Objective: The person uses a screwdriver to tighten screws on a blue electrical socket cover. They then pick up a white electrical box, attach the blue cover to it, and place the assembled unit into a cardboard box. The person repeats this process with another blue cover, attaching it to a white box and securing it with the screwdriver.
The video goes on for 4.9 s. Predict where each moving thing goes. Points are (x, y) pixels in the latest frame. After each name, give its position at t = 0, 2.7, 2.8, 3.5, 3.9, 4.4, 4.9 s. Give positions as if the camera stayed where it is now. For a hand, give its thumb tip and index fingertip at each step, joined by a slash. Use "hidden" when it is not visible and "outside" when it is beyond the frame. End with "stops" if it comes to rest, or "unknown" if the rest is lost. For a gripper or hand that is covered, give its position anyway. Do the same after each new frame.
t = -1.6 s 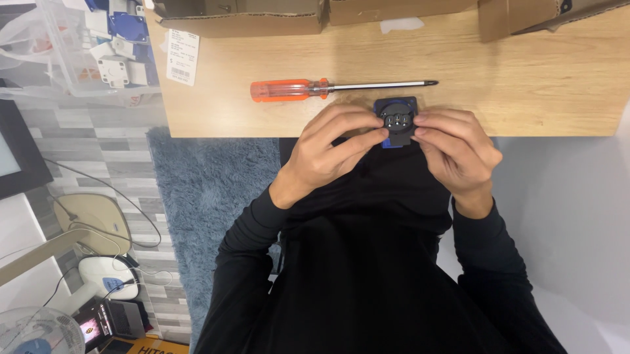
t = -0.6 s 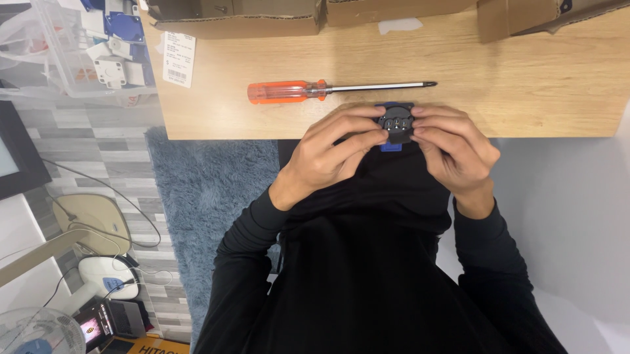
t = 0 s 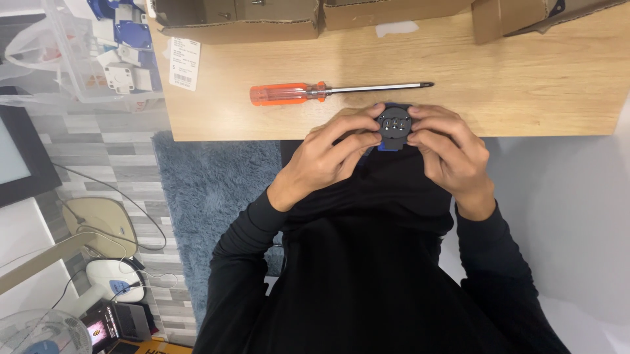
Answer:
blue socket cover with black backing: (394, 127) (388, 138) (387, 138) (326, 159) (357, 168) (399, 151) (400, 147)
white electrical box: hidden (579, 50) (535, 74) (398, 144) (394, 142) (418, 138) (414, 137)
left hand: (377, 135)/(385, 135) (398, 168)/(368, 125) (398, 167)/(368, 124) (334, 181)/(316, 149) (369, 195)/(363, 147) (408, 172)/(404, 131) (405, 170)/(403, 126)
right hand: (409, 128)/(405, 128) (528, 77)/outside (490, 107)/(588, 24) (390, 164)/(411, 116) (378, 156)/(400, 114) (378, 171)/(399, 114) (372, 166)/(404, 106)

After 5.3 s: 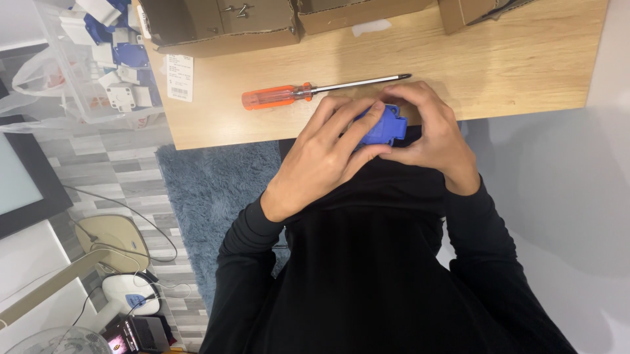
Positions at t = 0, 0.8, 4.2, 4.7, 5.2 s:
blue socket cover with black backing: (384, 126) (381, 123) (391, 115) (385, 129) (386, 127)
white electrical box: (394, 112) (388, 109) (371, 120) (366, 129) (381, 107)
small white threaded cap: hidden hidden hidden (445, 27) (431, 122)
left hand: (388, 145)/(382, 103) (390, 142)/(386, 108) (404, 136)/(405, 100) (396, 149)/(399, 116) (390, 142)/(400, 111)

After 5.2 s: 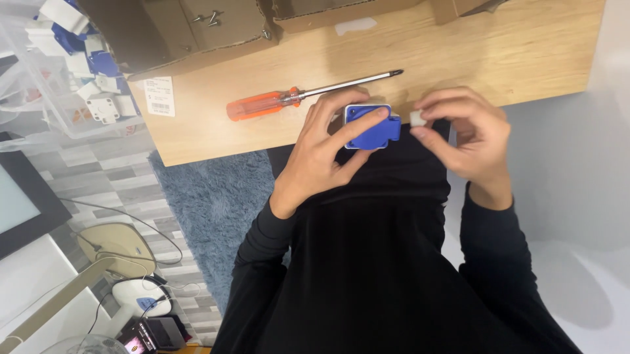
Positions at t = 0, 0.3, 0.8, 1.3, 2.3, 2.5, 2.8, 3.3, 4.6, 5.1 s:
blue socket cover with black backing: (370, 128) (369, 129) (366, 139) (370, 156) (387, 170) (386, 173) (372, 168) (375, 165) (361, 157) (356, 134)
white electrical box: (364, 107) (367, 107) (368, 112) (374, 125) (387, 138) (387, 141) (375, 134) (377, 131) (362, 124) (354, 109)
small white threaded cap: (417, 118) (404, 121) (397, 128) (401, 139) (402, 139) (402, 140) (403, 140) (403, 136) (391, 133) hidden
left hand: (376, 141)/(383, 113) (367, 136)/(378, 113) (365, 144)/(372, 126) (369, 155)/(376, 146) (391, 170)/(403, 178) (388, 171)/(403, 184) (375, 167)/(385, 171) (375, 167)/(387, 169) (368, 160)/(352, 121) (359, 147)/(336, 100)
right hand: (411, 127)/(423, 116) (402, 130)/(409, 119) (391, 139)/(402, 125) (399, 141)/(406, 134) (429, 133)/(410, 150) (422, 122)/(418, 162) (410, 156)/(402, 136) (391, 189)/(389, 105) (388, 167)/(379, 102) (393, 141)/(386, 106)

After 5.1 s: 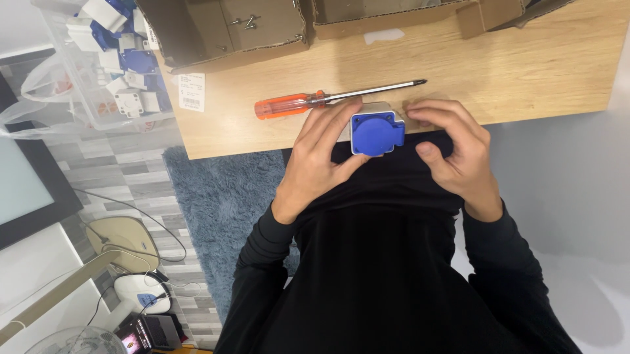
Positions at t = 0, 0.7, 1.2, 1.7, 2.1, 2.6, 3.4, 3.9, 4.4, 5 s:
white electrical box: (375, 111) (368, 109) (368, 109) (368, 109) (368, 109) (368, 109) (368, 109) (368, 109) (368, 109) (353, 126)
orange-handled screwdriver: (318, 99) (318, 99) (249, 121) (151, 27) (213, 15) (117, 87) (315, 143) (310, 140) (310, 147) (228, 189)
small metal screw: hidden outside outside outside outside outside (456, 128) (446, 130) (432, 140) (364, 150)
left hand: (378, 148)/(360, 101) (299, 120)/(290, 92) (209, 152)/(189, 139) (88, 54)/outside (170, 34)/(116, 3) (53, 137)/outside (258, 170)/(212, 139) (256, 157)/(215, 128) (264, 164)/(198, 122) (177, 229)/(58, 241)
right hand: (413, 142)/(407, 110) (437, 118)/(434, 96) (439, 114)/(434, 95) (434, 115)/(433, 97) (432, 119)/(430, 100) (439, 115)/(434, 99) (459, 142)/(468, 117) (447, 130)/(452, 126) (430, 133)/(433, 135) (367, 150)/(352, 114)

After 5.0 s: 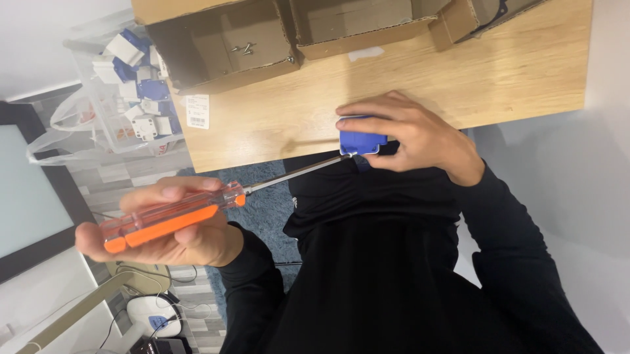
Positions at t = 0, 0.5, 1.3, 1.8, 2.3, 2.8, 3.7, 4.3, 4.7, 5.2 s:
blue socket cover with black backing: (361, 137) (372, 114) stops
white electrical box: (345, 136) (354, 114) (350, 115) (350, 114) (348, 113) (347, 106) (349, 114) stops
orange-handled screwdriver: (231, 196) (284, 181) (335, 167) (342, 153) (339, 164) (351, 161) (365, 180) (361, 178) (360, 177) (360, 185)
small metal screw: (351, 154) (354, 138) (362, 131) (362, 129) hidden hidden hidden (357, 133) hidden hidden
left hand: (185, 230)/(83, 238) (242, 225)/(232, 200) (352, 169)/(361, 174) (372, 213)/(376, 178) (324, 170)/(373, 189) (380, 170)/(374, 173) (394, 191)/(390, 201) (407, 193)/(384, 204) (370, 185)/(390, 207) (388, 200)/(377, 204)
right hand: (359, 157)/(342, 124) (345, 144)/(370, 84) (348, 135)/(366, 85) (346, 137)/(364, 85) (353, 119)/(363, 85) (359, 115)/(364, 85) (355, 121)/(364, 85) (359, 123)/(363, 85) (361, 117)/(364, 85) (355, 121)/(364, 85)

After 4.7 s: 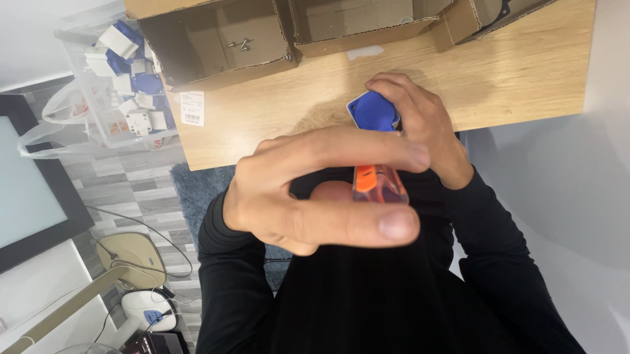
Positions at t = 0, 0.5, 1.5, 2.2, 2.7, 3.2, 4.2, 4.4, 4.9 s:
blue socket cover with black backing: (374, 112) (375, 114) (374, 114) (373, 112) (375, 114) (375, 112) (373, 107) (373, 98) (372, 99)
orange-handled screwdriver: (377, 183) (376, 191) (357, 189) (356, 183) (351, 177) (356, 175) (382, 177) (375, 153) (382, 154)
left hand: (386, 191)/(409, 216) (403, 207)/(395, 213) (370, 178)/(394, 223) (362, 172)/(385, 208) (402, 200)/(374, 192) (399, 202)/(390, 201) (394, 175)/(415, 199) (392, 175)/(412, 177) (381, 151)/(425, 184)
right hand: (367, 117)/(371, 84) (361, 120)/(371, 84) (360, 121)/(370, 82) (368, 112)/(371, 83) (356, 129)/(371, 82) (363, 122)/(370, 82) (369, 113)/(370, 82) (368, 114)/(372, 83) (367, 124)/(370, 81)

